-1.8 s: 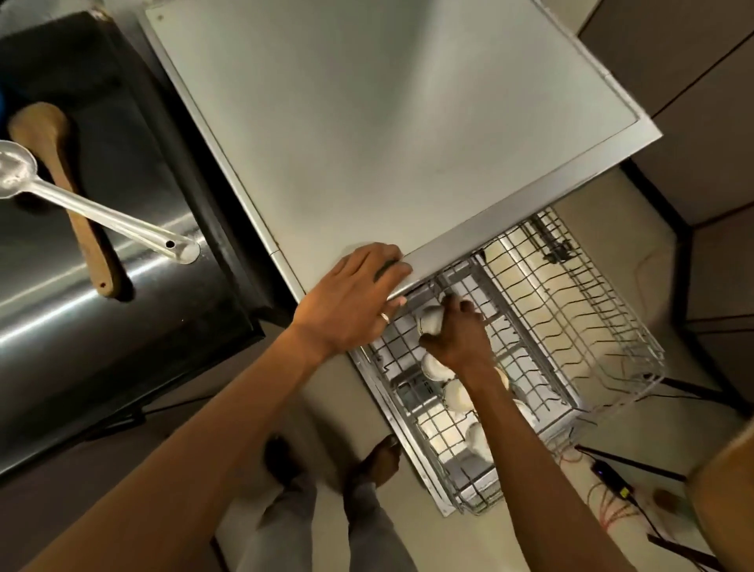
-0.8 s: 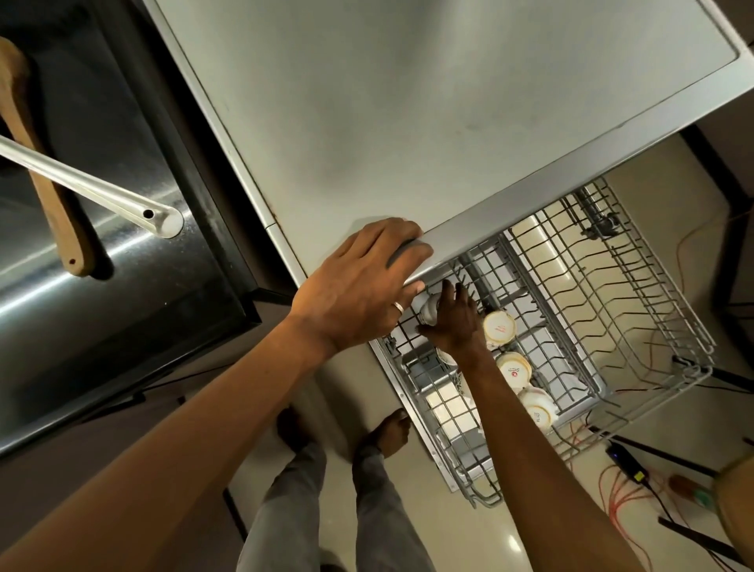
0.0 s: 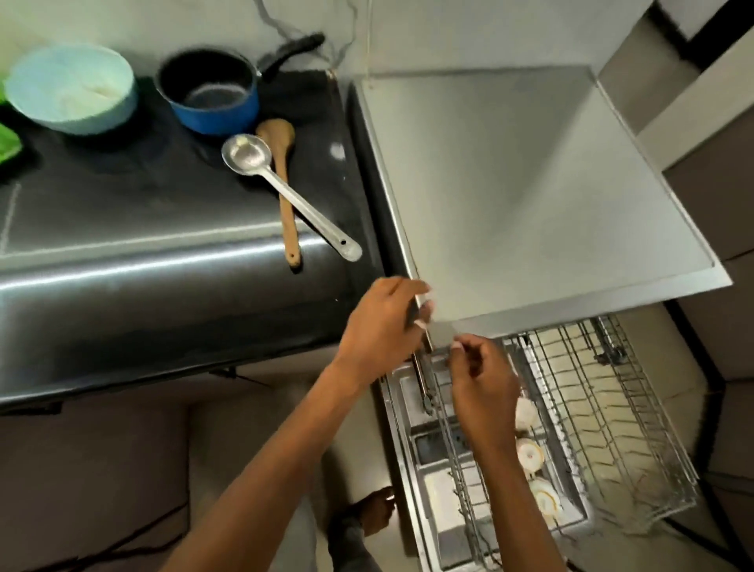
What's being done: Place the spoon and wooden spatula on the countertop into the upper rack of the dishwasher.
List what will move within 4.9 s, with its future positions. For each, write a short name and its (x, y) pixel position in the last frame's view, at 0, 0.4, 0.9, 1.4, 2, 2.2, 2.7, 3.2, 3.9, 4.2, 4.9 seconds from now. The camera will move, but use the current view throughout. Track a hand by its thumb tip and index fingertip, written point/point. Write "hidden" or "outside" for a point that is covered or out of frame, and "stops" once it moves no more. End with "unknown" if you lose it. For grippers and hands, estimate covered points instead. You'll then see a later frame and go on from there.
steel serving spoon: (286, 192) (286, 192) (267, 193) (294, 191) (657, 421) (656, 426) (591, 355) (577, 345) (591, 366) stops
wooden spatula: (283, 183) (283, 183) (263, 204) (244, 211) (518, 386) (579, 411) (554, 377) (560, 373) (592, 381) (569, 355) (576, 369)
left hand: (429, 305)/(427, 288) (304, 222)/(271, 219) (261, 261)/(239, 253) (244, 246)/(249, 245) (501, 427)/(510, 438) (565, 441)/(573, 452) (549, 396)/(556, 400) (555, 388)/(559, 392) (591, 389)/(579, 412) (579, 392)/(558, 405) (559, 408)/(552, 408)
right hand: (455, 346)/(453, 335) (314, 270)/(315, 261) (285, 224)/(292, 207) (286, 200)/(277, 212) (657, 451)/(654, 429) (654, 448)/(656, 427) (595, 384)/(596, 360) (585, 384)/(581, 349) (571, 395)/(568, 390) (567, 377)/(564, 363) (572, 391)/(573, 379)

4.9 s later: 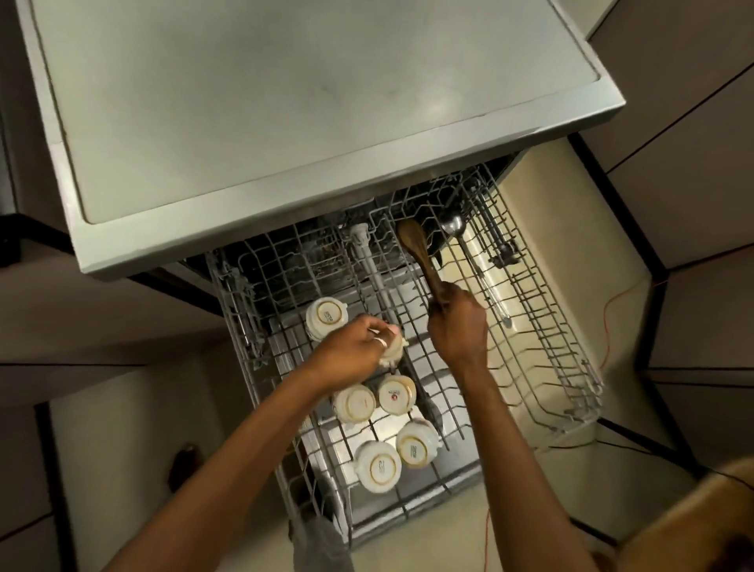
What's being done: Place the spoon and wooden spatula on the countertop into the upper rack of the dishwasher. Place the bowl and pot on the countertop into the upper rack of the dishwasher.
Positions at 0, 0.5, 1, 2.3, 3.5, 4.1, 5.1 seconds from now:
wooden spatula: (429, 271) (404, 273) stops
light blue bowl: outside outside outside outside hidden outside (361, 319)
blue saucepan: outside outside outside outside hidden (521, 409) (458, 311)
left hand: (393, 328)/(393, 329) outside/(40, 361) outside outside outside outside/(91, 350) (352, 332)/(334, 319)
right hand: (435, 303)/(439, 287) (16, 326)/(64, 284) unknown

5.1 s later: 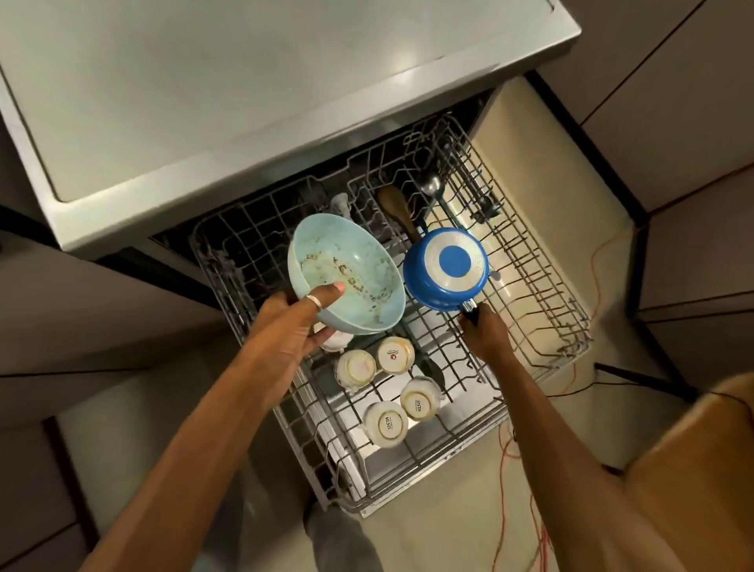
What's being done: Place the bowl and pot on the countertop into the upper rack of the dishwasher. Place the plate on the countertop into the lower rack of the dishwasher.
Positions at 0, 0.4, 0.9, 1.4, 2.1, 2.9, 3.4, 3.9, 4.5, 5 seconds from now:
light blue bowl: (346, 274) (374, 264) (397, 238) (356, 226) (259, 101) stops
upper dishwasher rack: (389, 301) (389, 301) (389, 301) (389, 301) (389, 301) (374, 291) (352, 228) (337, 193) (324, 189) (308, 171)
left hand: (340, 288)/(322, 283) (339, 281)/(345, 272) (320, 257)/(325, 266) (303, 272)/(310, 278) (330, 275)/(329, 282) (427, 448)/(426, 440) (355, 328)/(367, 307) (285, 237)/(301, 211) (292, 227)/(287, 207) (301, 280)/(291, 255)
right hand: (465, 319)/(470, 318) (443, 289)/(410, 282) (396, 261)/(416, 243) (362, 269)/(351, 214) (427, 320)/(467, 297) (450, 380)/(468, 389) (390, 289)/(404, 291) (332, 202)/(346, 204) (353, 209)/(353, 219) (322, 257)/(323, 235)

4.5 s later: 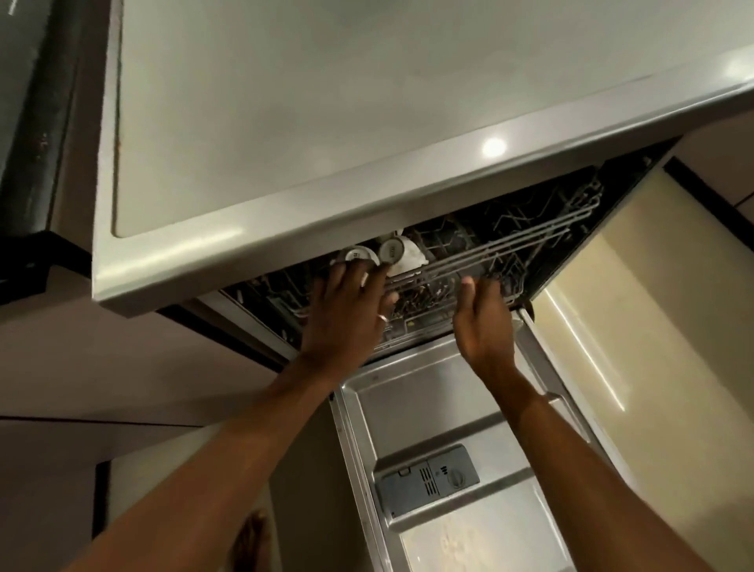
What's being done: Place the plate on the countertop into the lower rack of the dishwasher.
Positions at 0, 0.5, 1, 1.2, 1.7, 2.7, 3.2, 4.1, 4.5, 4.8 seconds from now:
upper dishwasher rack: (430, 254) (401, 264) stops
lower dishwasher rack: (430, 313) (418, 303) (438, 351) (458, 380) (486, 453) (491, 410) stops
left hand: (386, 294)/(384, 270) (381, 357)/(374, 325) (387, 430)/(397, 416) (408, 502)/(421, 497) outside unknown
right hand: (465, 280)/(462, 293) (409, 333)/(413, 306) (450, 394)/(464, 419) (481, 455)/(497, 490) (533, 554)/outside unknown

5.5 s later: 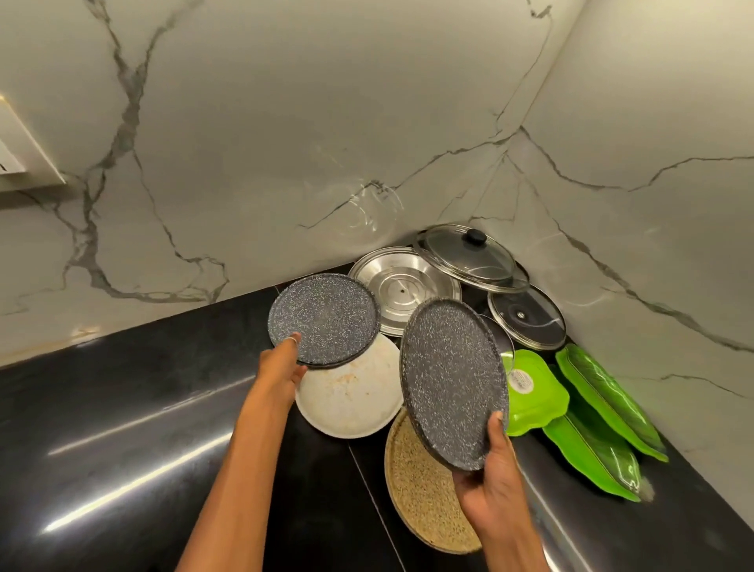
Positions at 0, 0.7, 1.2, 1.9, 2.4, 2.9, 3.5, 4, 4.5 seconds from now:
gray speckled plate: (454, 383) (592, 507) outside hidden hidden hidden outside outside outside
gray speckled plate: (324, 320) (433, 393) outside hidden hidden hidden outside outside outside
left hand: (301, 334)/(294, 346) (397, 400)/(410, 393) outside unknown
right hand: (490, 406)/(473, 400) (653, 558)/(625, 539) outside unknown

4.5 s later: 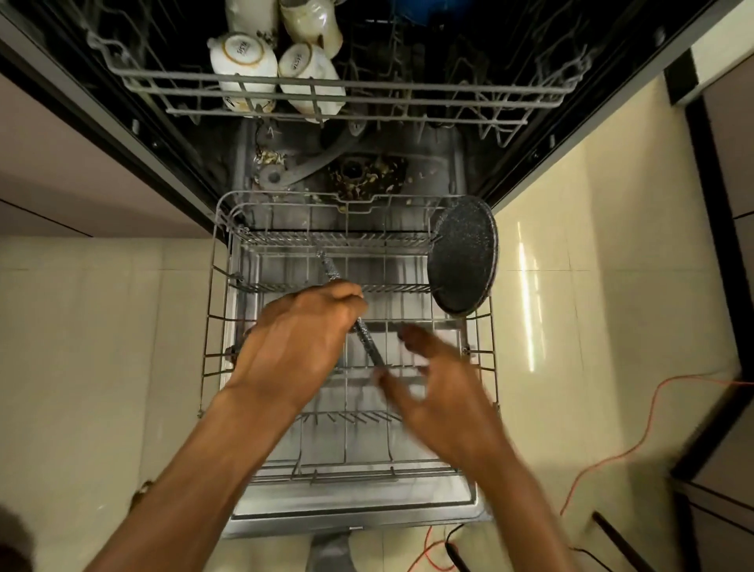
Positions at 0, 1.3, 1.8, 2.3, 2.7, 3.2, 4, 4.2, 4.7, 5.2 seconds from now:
gray speckled plate: (352, 314) (433, 258) (410, 253) (410, 253) hidden hidden hidden hidden hidden hidden
left hand: (320, 320)/(369, 303) (304, 300)/(293, 276) (132, 328)/(156, 308) unknown
right hand: (377, 373)/(393, 329) (441, 298)/(456, 295) (399, 358)/(395, 366) unknown

